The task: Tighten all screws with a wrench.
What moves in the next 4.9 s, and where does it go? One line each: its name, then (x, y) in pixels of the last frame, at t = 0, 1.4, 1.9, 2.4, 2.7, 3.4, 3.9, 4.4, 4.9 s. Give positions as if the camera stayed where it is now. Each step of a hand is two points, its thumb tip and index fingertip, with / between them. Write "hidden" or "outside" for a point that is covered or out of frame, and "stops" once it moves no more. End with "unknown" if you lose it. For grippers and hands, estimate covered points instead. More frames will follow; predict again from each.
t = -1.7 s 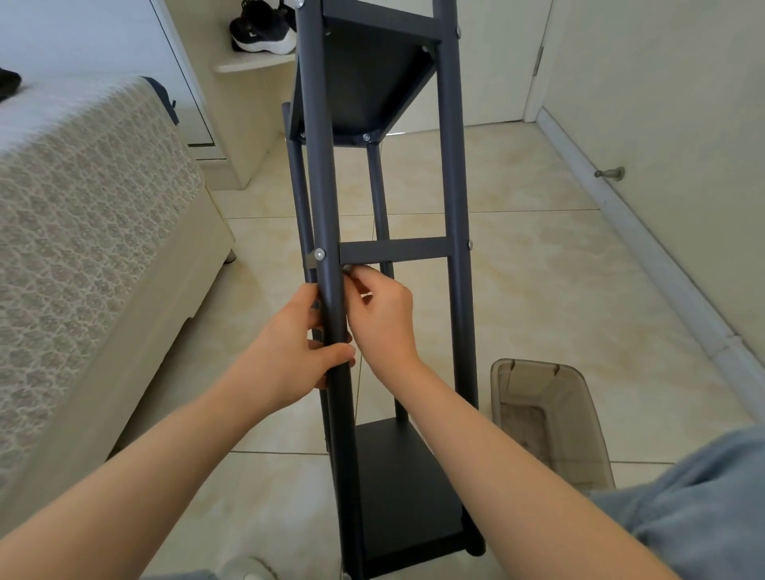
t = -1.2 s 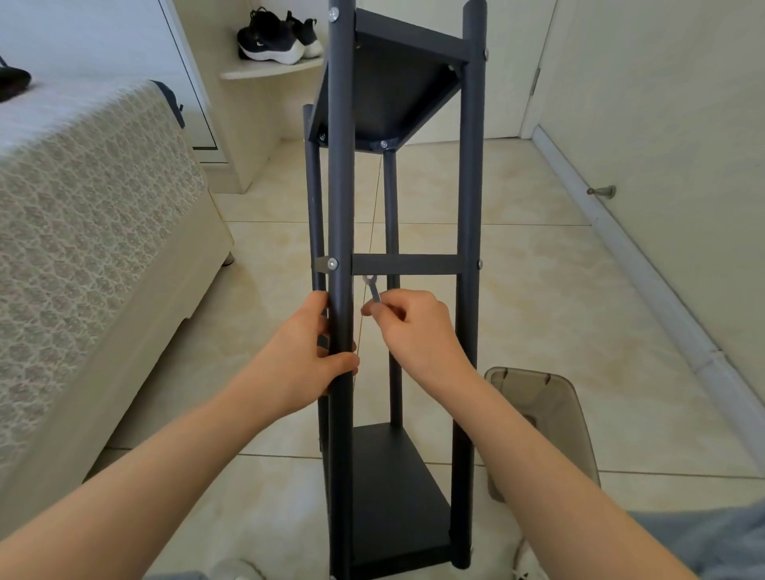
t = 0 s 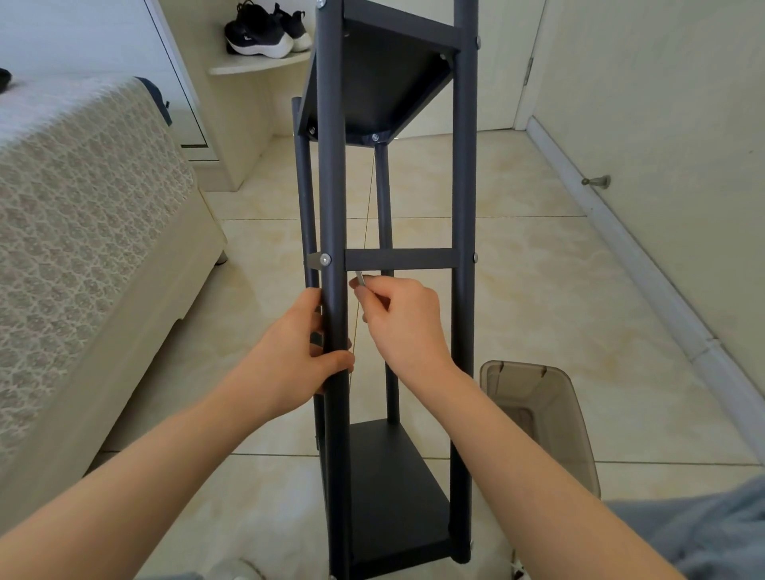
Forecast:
black three-tier shelf: (387, 262) (391, 260) (394, 261) (384, 263) (379, 265) (383, 267) (386, 275) (377, 271) (367, 267)
small silver wrench: (361, 281) (369, 284) (366, 278) (353, 277) (369, 286) (414, 310) (479, 191) (454, 154) (418, 130)
left hand: (354, 354)/(340, 300) (360, 351)/(347, 300) (360, 352)/(347, 298) (351, 353)/(341, 300) (345, 357)/(336, 302) (358, 359)/(341, 301) (359, 385)/(346, 316) (333, 375)/(325, 310) (312, 366)/(304, 305)
right hand: (358, 284)/(350, 298) (367, 292)/(355, 305) (360, 282)/(358, 311) (346, 278)/(335, 292) (340, 277)/(330, 287) (420, 329)/(423, 346) (462, 212)/(448, 223) (435, 177)/(423, 182) (401, 162)/(385, 169)

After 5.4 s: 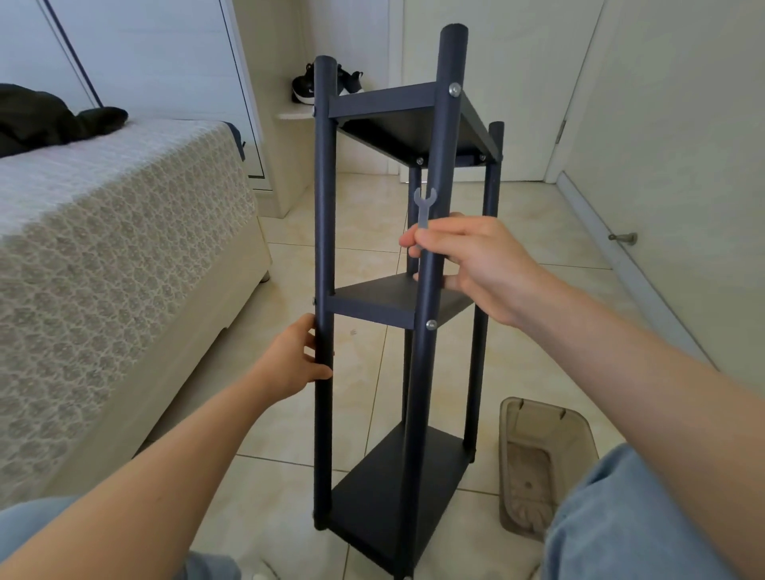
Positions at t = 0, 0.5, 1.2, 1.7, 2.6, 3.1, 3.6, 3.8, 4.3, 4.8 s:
black three-tier shelf: (399, 303) (390, 304) (398, 296) (392, 289) (393, 282) (395, 279) (396, 279) (398, 279) (396, 280) (403, 280)
small silver wrench: (423, 212) (394, 223) (410, 208) (434, 291) (393, 322) (378, 306) (375, 301) (375, 300) (365, 295) (365, 296)
left hand: (327, 373)/(325, 328) (363, 350)/(348, 330) (408, 378)/(398, 339) (392, 368)/(381, 326) (377, 359)/(368, 318) (373, 352)/(365, 312) (366, 351)/(361, 315) (366, 351)/(361, 314) (357, 349)/(354, 309) (355, 344)/(356, 303)
right hand: (415, 237)/(400, 246) (387, 239)/(371, 244) (400, 226)/(383, 227) (423, 309)/(417, 309) (395, 331)/(385, 340) (376, 316)/(371, 326) (371, 308)/(364, 310) (369, 308)/(362, 307) (360, 301)/(354, 294) (353, 292)/(352, 291)

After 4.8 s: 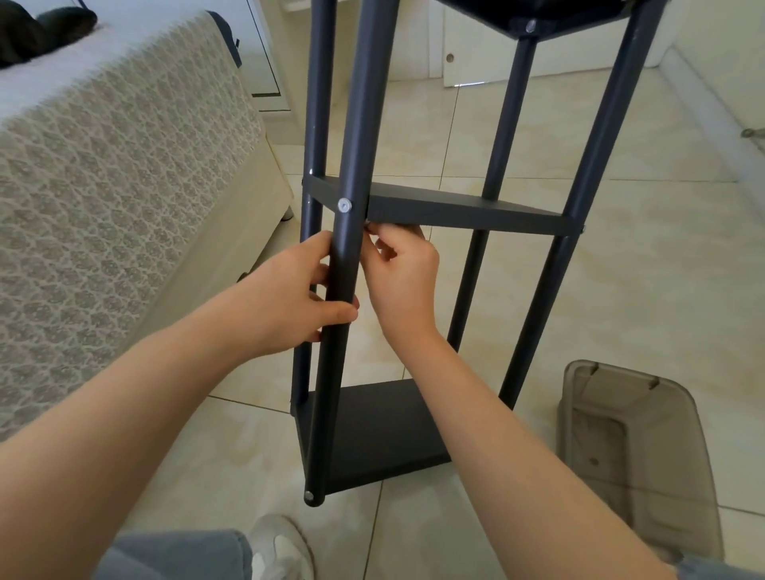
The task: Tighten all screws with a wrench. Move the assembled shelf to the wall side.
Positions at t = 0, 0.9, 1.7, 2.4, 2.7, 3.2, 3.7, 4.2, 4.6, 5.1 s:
small silver wrench: (373, 235) (373, 236) (373, 236) (372, 235) (379, 234) (373, 228) (396, 247) (417, 265) (562, 376) (594, 442)
left hand: (358, 307)/(360, 246) (357, 306)/(355, 252) (360, 305)/(358, 247) (356, 306)/(354, 250) (359, 308)/(359, 253) (366, 307)/(367, 249) (359, 308)/(360, 248) (358, 310)/(356, 249) (362, 321)/(359, 257) (366, 324)/(361, 259)
right hand: (358, 231)/(356, 228) (370, 251)/(367, 276) (362, 223)/(357, 236) (365, 250)/(354, 259) (373, 246)/(373, 276) (369, 232)/(361, 254) (361, 225)/(354, 238) (403, 281)/(396, 276) (566, 393)/(561, 411) (595, 467)/(601, 490)

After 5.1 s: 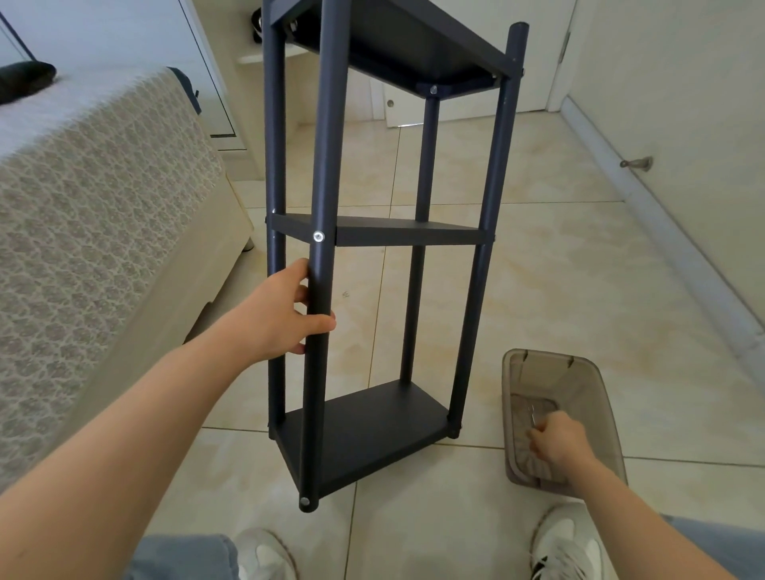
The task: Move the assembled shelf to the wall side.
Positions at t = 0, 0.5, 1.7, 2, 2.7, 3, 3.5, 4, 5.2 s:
black three-tier shelf: (374, 232) (377, 233) (359, 264) (348, 268) (339, 228) (336, 182) outside outside outside
small silver wrench: (533, 419) (518, 447) stops
left hand: (333, 322)/(325, 271) (337, 323)/(329, 270) (299, 279)/(256, 233) (246, 156)/(220, 130) (243, 97)/(238, 91) (246, 83)/(244, 77) outside outside outside
right hand: (533, 436)/(538, 453) (505, 330)/(509, 355) (492, 196)/(500, 185) (474, 198)/(486, 185) (469, 113)/(475, 105) (434, 86)/(436, 83) outside outside outside

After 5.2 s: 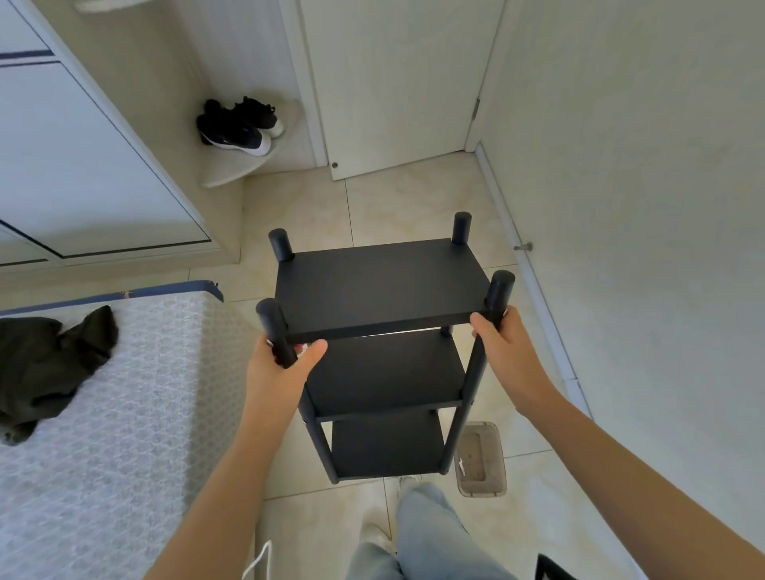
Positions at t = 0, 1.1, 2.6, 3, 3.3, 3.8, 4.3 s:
black three-tier shelf: (382, 349) (437, 161) (566, 217) (569, 226) (568, 228) (571, 224) (566, 231)
left hand: (319, 338)/(301, 333) (391, 131)/(388, 140) (538, 192)/(531, 193) (537, 202)/(534, 202) (536, 203)/(536, 202) (544, 193)/(544, 194) (563, 194)/(559, 195)
right hand: (474, 313)/(479, 313) (503, 174)/(507, 183) (586, 255)/(578, 265) (579, 264)/(574, 267) (571, 266)/(568, 268) (592, 254)/(600, 266) (600, 258)/(602, 267)

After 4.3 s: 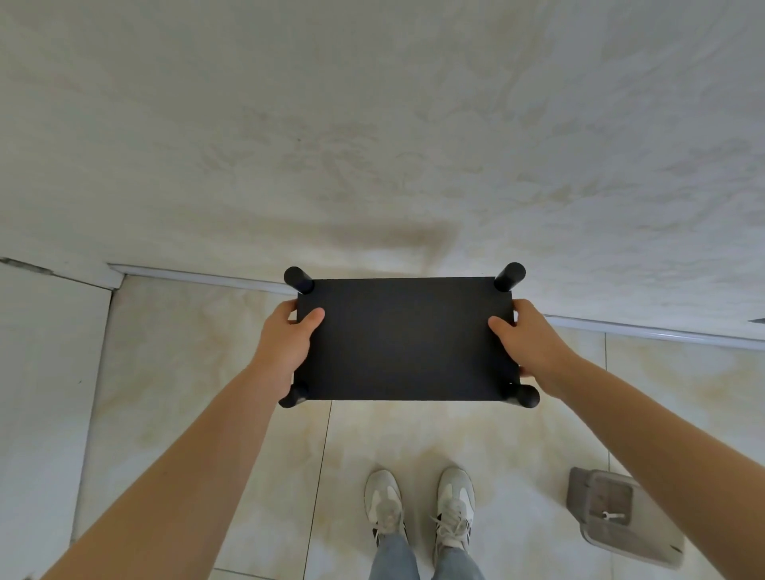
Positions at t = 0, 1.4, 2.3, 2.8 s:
black three-tier shelf: (405, 340) (377, 290) stops
left hand: (318, 306)/(310, 301) (293, 253)/(284, 248) (289, 278)/(282, 270) (287, 276)/(277, 264)
right hand: (494, 317)/(500, 307) (467, 281)/(474, 262) (464, 278)/(468, 274) (475, 282)/(482, 266)

